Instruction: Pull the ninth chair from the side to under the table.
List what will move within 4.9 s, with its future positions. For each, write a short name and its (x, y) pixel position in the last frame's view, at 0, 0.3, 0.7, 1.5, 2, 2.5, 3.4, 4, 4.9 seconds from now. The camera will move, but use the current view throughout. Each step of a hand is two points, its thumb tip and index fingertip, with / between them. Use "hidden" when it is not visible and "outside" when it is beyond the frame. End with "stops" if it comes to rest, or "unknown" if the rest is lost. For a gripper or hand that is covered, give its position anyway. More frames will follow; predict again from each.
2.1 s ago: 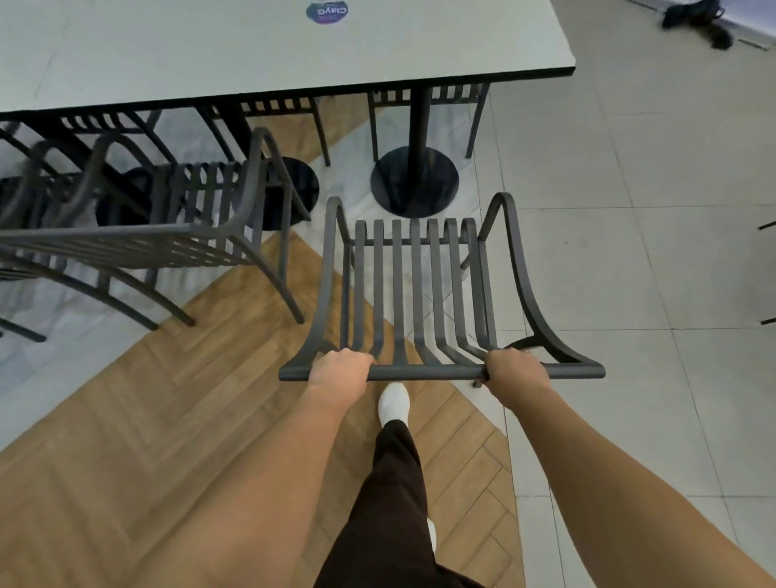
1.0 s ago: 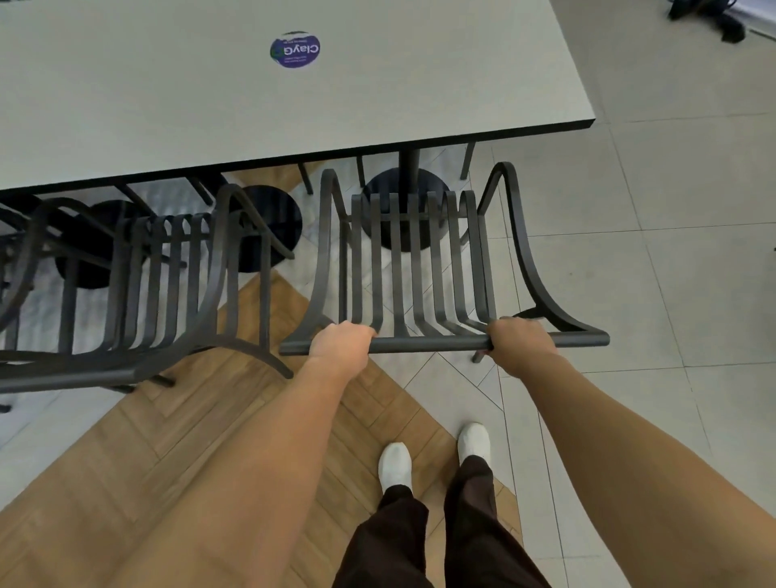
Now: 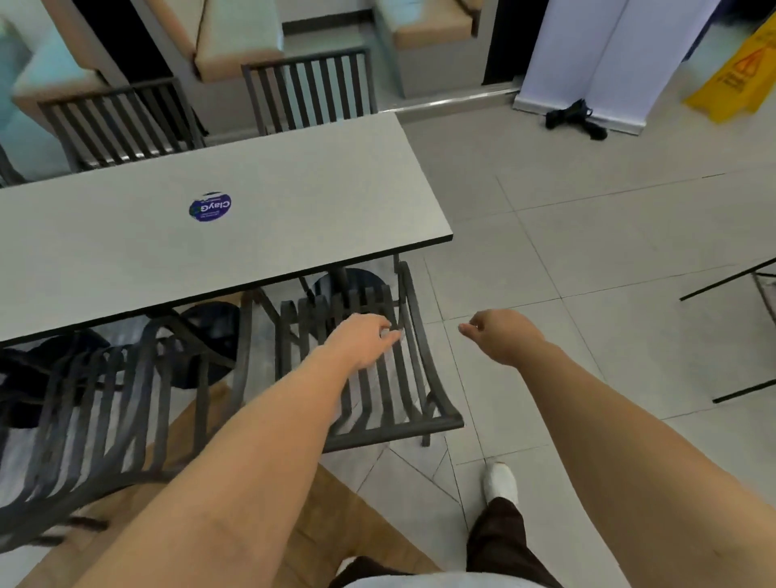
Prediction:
left hand: (399, 331)/(389, 326) (502, 256)/(486, 259) (523, 180)/(510, 189) (484, 54)/(476, 64) (455, 10)/(449, 20) outside/(381, 6) (312, 2)/(314, 14) (292, 16)/(293, 27) (315, 44)/(324, 60)
right hand: (462, 323)/(474, 324) (565, 251)/(571, 260) (576, 169)/(581, 180) (525, 46)/(527, 56) outside/(484, 7) outside outside (281, 2)/(281, 11) (282, 36)/(272, 57)

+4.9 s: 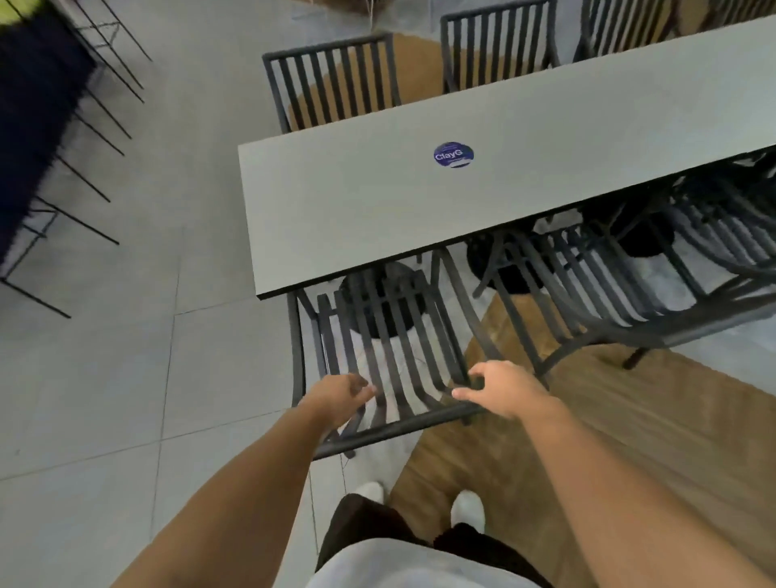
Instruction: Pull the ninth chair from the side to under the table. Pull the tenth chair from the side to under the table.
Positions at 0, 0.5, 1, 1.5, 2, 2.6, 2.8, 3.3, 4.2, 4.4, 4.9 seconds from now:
dark gray slatted armchair: (386, 358) (390, 366) (392, 368) (412, 352) (407, 339) (399, 342) (397, 340) (393, 327) stops
dark gray slatted armchair: (612, 285) (612, 285) (612, 285) (612, 285) (612, 285) (612, 285) (612, 285) (612, 285) (612, 285) (680, 273) (676, 275)
left hand: (378, 390)/(367, 391) (361, 453)/(354, 437) (337, 446)/(350, 433) (368, 420)/(379, 408) (367, 388)/(378, 375) (365, 392)/(370, 381) (391, 388)/(377, 373) (518, 303)/(508, 307) (691, 297)/(671, 304) (683, 295)/(663, 301) (724, 304)/(684, 325)
right hand: (453, 391)/(474, 373) (449, 428)/(459, 409) (461, 410)/(459, 406) (490, 388)/(486, 384) (479, 356)/(476, 351) (461, 367)/(462, 352) (450, 348)/(464, 333) (626, 313)/(627, 322) outside outside outside/(773, 292)

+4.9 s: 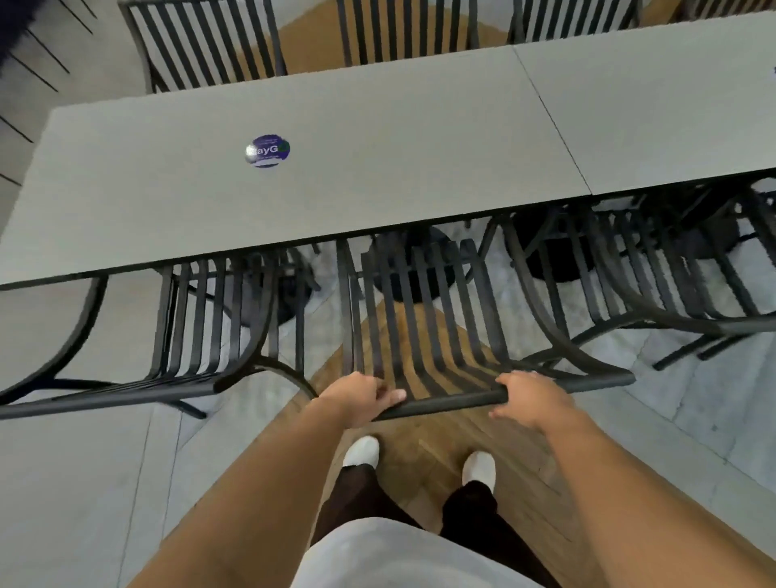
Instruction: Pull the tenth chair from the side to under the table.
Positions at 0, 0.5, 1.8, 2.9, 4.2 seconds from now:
dark gray slatted armchair: (436, 333) (435, 340) (432, 309) (429, 291) (429, 291)
left hand: (404, 390)/(380, 401) (412, 435)/(392, 433) (401, 354)/(389, 350) (570, 281)/(548, 293) outside/(743, 300)
right hand: (490, 411)/(499, 378) (534, 406)/(529, 405) (504, 332)/(504, 325) (677, 310)/(681, 305) outside

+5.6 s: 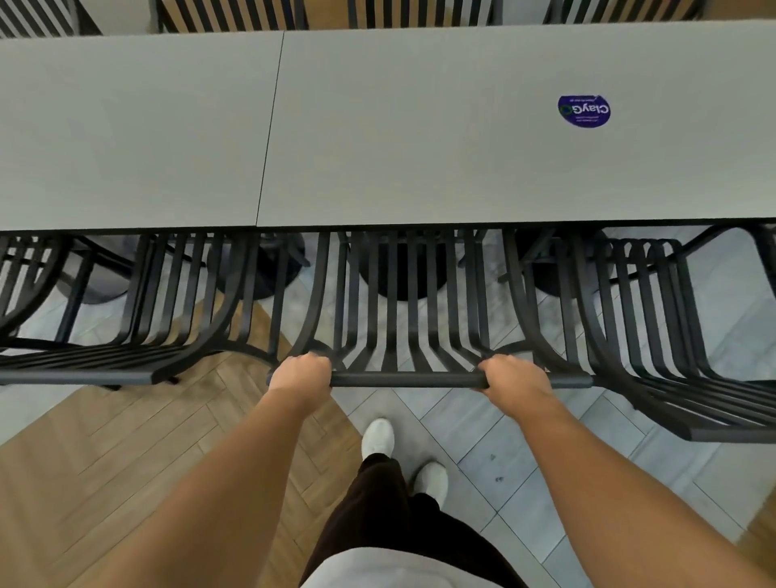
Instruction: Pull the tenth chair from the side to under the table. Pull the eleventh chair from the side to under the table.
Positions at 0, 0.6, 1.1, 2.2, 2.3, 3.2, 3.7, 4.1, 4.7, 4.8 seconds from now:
dark gray slatted armchair: (412, 315) (417, 315) (429, 309) stops
dark gray slatted armchair: (661, 327) (661, 327) (661, 327) (666, 339) (664, 340) (739, 341) (736, 311) (760, 313) outside outside
left hand: (317, 377)/(320, 379) (410, 361)/(376, 359) (611, 378)/(581, 377) (720, 439)/(693, 426) (721, 435)/(694, 426) outside/(762, 422) (759, 375)/(747, 373) outside/(747, 374) outside outside
right hand: (477, 385)/(484, 378) (490, 369)/(512, 362) (743, 435)/(746, 427) outside outside outside outside outside outside outside

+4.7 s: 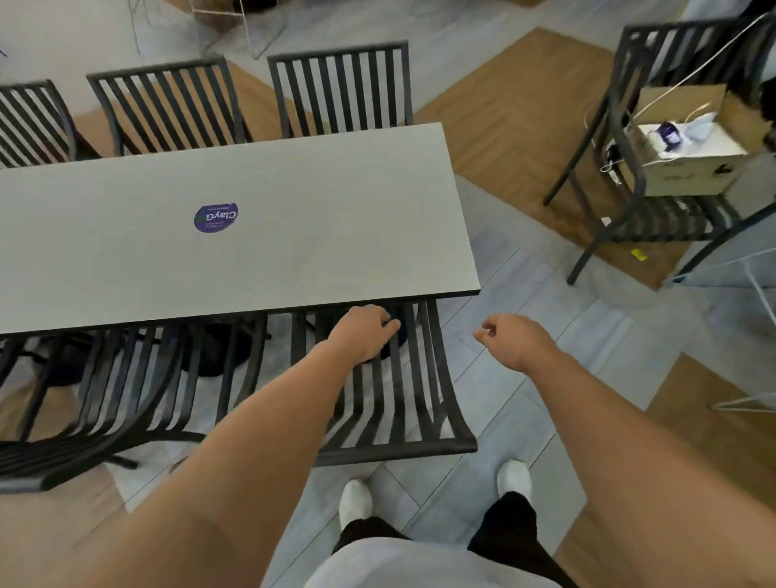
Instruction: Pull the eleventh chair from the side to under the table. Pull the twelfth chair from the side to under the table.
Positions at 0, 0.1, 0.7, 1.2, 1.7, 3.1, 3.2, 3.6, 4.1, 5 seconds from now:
dark gray slatted armchair: (343, 91) (343, 91) (343, 91) (343, 91) (343, 91) (343, 91) (343, 91) (343, 91) (343, 91) (353, 104)
left hand: (404, 317)/(392, 319) (434, 301)/(421, 309) (519, 239)/(507, 255) (461, 152)/(454, 166) (432, 92)/(428, 107) (328, 52)/(333, 65) (325, 53)/(330, 67) (352, 47)/(357, 59) (387, 38)/(391, 50) (367, 43)/(378, 55)
right hand: (484, 328)/(493, 325) (520, 321)/(527, 318) (595, 240)/(597, 241) (520, 130)/(527, 139) (476, 66)/(481, 74) (322, 11)/(324, 20) (314, 18)/(315, 26) (318, 29)/(316, 39) (342, 30)/(338, 41) (325, 49)/(315, 58)

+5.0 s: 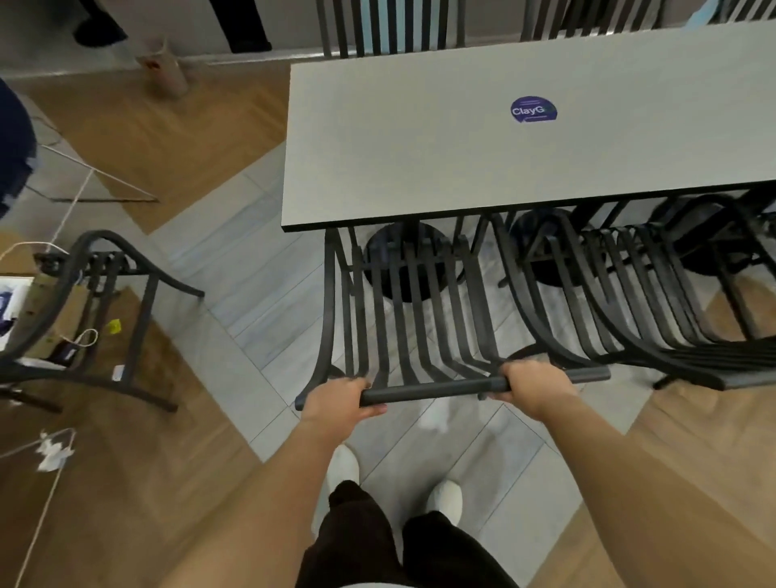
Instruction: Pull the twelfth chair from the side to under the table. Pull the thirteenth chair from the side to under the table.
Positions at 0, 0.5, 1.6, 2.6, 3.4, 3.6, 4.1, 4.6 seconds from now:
dark gray slatted armchair: (418, 327) (432, 323) (417, 297) (429, 284) stops
dark gray slatted armchair: (649, 297) (649, 297) (649, 297) (649, 297) (649, 297) (649, 297) (728, 299) (715, 303)
left hand: (390, 406)/(369, 396) (396, 398)/(381, 385) (379, 348)/(368, 338) (573, 274)/(558, 275) outside outside/(771, 331) outside outside/(769, 371)
right hand: (483, 393)/(504, 387) (494, 395)/(522, 391) (469, 343)/(497, 338) (661, 299)/(665, 308) outside outside outside outside

